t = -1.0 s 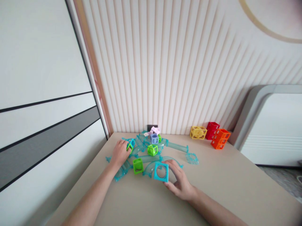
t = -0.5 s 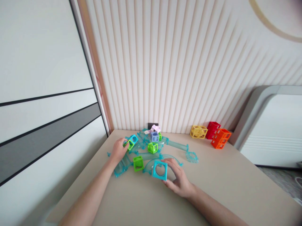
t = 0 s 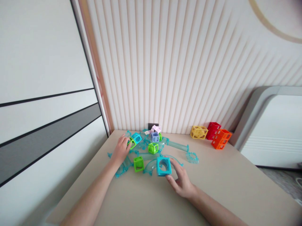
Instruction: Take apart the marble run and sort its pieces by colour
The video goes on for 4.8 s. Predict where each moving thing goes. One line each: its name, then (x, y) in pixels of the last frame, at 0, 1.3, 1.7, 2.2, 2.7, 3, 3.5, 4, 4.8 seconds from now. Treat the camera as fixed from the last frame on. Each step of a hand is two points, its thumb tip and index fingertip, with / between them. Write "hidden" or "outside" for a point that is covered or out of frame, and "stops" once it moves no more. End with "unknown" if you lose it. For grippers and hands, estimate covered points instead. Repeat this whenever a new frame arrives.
teal two-cube block: (164, 166) (156, 177) (155, 181) (153, 181) (156, 179) (156, 177) (155, 177) (162, 165) (166, 171)
teal single cube: (136, 138) (155, 157) (155, 160) (156, 161) (161, 160) (161, 160) (160, 160) (164, 151) (157, 157)
green cube frame: (131, 144) (146, 156) (147, 155) (148, 153) (137, 145) (135, 141) (130, 143) stops
left hand: (131, 142)/(131, 143) (143, 161)/(145, 158) (142, 159)/(148, 156) (141, 155)/(148, 154) (131, 145)/(136, 140) (130, 141)/(132, 140) (128, 142)/(128, 141) (128, 142)/(127, 139) (155, 166)/(156, 152)
right hand: (167, 175)/(167, 159) (163, 189)/(157, 170) (164, 196)/(157, 172) (161, 198)/(156, 173) (161, 197)/(160, 173) (161, 192)/(160, 172) (159, 192)/(159, 172) (167, 169)/(165, 159) (175, 176)/(164, 163)

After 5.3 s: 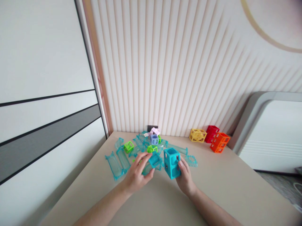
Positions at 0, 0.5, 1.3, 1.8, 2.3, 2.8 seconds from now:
teal two-cube block: (172, 163) (174, 153) (167, 158) (167, 161) stops
teal single cube: (155, 161) (158, 164) (156, 170) (150, 163) stops
left hand: (151, 167)/(153, 154) (155, 171)/(157, 157) (156, 172)/(156, 159) (153, 168)/(153, 155) (155, 169)/(154, 156) (157, 171)/(154, 158)
right hand: (179, 161)/(172, 155) (179, 154)/(176, 151) (173, 163)/(169, 153) (167, 168)/(167, 154) (167, 169)/(167, 154) (167, 170)/(165, 164)

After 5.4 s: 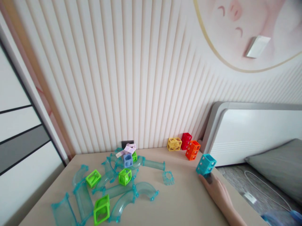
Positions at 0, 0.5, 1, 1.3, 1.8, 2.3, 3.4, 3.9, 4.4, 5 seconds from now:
right hand: (201, 174)/(204, 176) (204, 182)/(216, 179) (203, 179)/(215, 176) (207, 183)/(214, 178) (201, 186)/(202, 192) (142, 197)/(140, 207) (127, 184)/(120, 176) (127, 184)/(121, 180) (128, 184)/(124, 184) (133, 181)/(128, 175)

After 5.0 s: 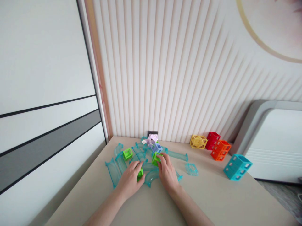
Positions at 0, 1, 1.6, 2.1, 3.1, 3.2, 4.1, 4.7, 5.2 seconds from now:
green cube with chute: (139, 173) (140, 173) (137, 171) (143, 186) (152, 162) (151, 159) (149, 159) (151, 168) (151, 170)
green cube frame: (156, 159) (155, 164) (154, 164) (155, 164) (164, 157) (165, 157) (166, 159) (164, 166) (162, 171)
left hand: (142, 173)/(145, 162) (143, 173)/(146, 163) (138, 169)/(141, 166) (143, 184)/(147, 178) (153, 165)/(153, 155) (153, 161)/(150, 152) (149, 159)/(148, 150) (149, 158)/(152, 158) (150, 157)/(152, 163)
right hand: (160, 162)/(156, 157) (160, 165)/(153, 160) (159, 164)/(153, 160) (160, 164)/(154, 159) (167, 158)/(165, 154) (168, 158)/(165, 154) (171, 162)/(168, 157) (168, 165)/(164, 163) (165, 168)/(160, 168)

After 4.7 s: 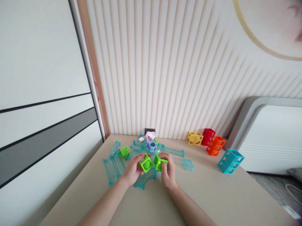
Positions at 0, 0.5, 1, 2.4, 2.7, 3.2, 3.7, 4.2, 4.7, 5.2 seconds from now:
green cube with chute: (146, 164) (147, 166) (150, 164) (146, 157) (146, 156) (146, 154) (150, 158) (149, 162) (150, 165) (148, 168)
green cube frame: (160, 163) (158, 167) (160, 166) (157, 160) (157, 159) (154, 158) (155, 157) (151, 157) (151, 153) (149, 155)
left hand: (145, 154)/(148, 155) (146, 154)/(148, 160) (147, 164)/(152, 157) (151, 163)/(148, 154) (150, 162)/(149, 154) (146, 158)/(147, 151) (142, 157)/(147, 150) (146, 158)/(147, 150) (148, 160)/(144, 150) (148, 162)/(149, 160)
right hand: (164, 161)/(160, 159) (161, 164)/(156, 164) (162, 163)/(157, 162) (154, 167)/(156, 159) (155, 166)/(156, 158) (153, 163)/(156, 153) (156, 163)/(156, 153) (155, 165)/(153, 153) (158, 162)/(152, 154) (157, 163)/(150, 158)

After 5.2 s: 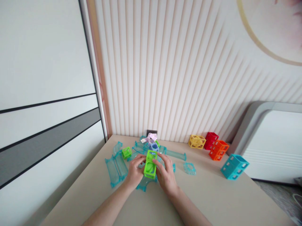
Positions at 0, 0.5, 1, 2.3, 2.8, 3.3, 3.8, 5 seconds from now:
green cube frame: (126, 152) (126, 152) (126, 152) (127, 153) (127, 151) (125, 148) (140, 147) (145, 164)
green cube with chute: (150, 170) (151, 171) (149, 169) (154, 160) (154, 160) (154, 159) (158, 155) (154, 160)
green cube frame: (152, 157) (152, 157) (151, 157) (160, 162) (160, 162) (159, 161) (160, 164) (161, 167)
left hand: (151, 164)/(152, 162) (151, 165)/(153, 163) (151, 164)/(152, 164) (126, 156)/(126, 149) (127, 153)/(125, 147) (125, 151)/(122, 145) (138, 150)/(136, 147) (146, 159)/(146, 152)
right hand: (160, 165)/(153, 160) (160, 165)/(153, 160) (159, 165)/(154, 158) (158, 165)/(160, 155) (157, 166)/(160, 156) (156, 166)/(160, 155) (161, 162)/(162, 153) (158, 163)/(158, 157)

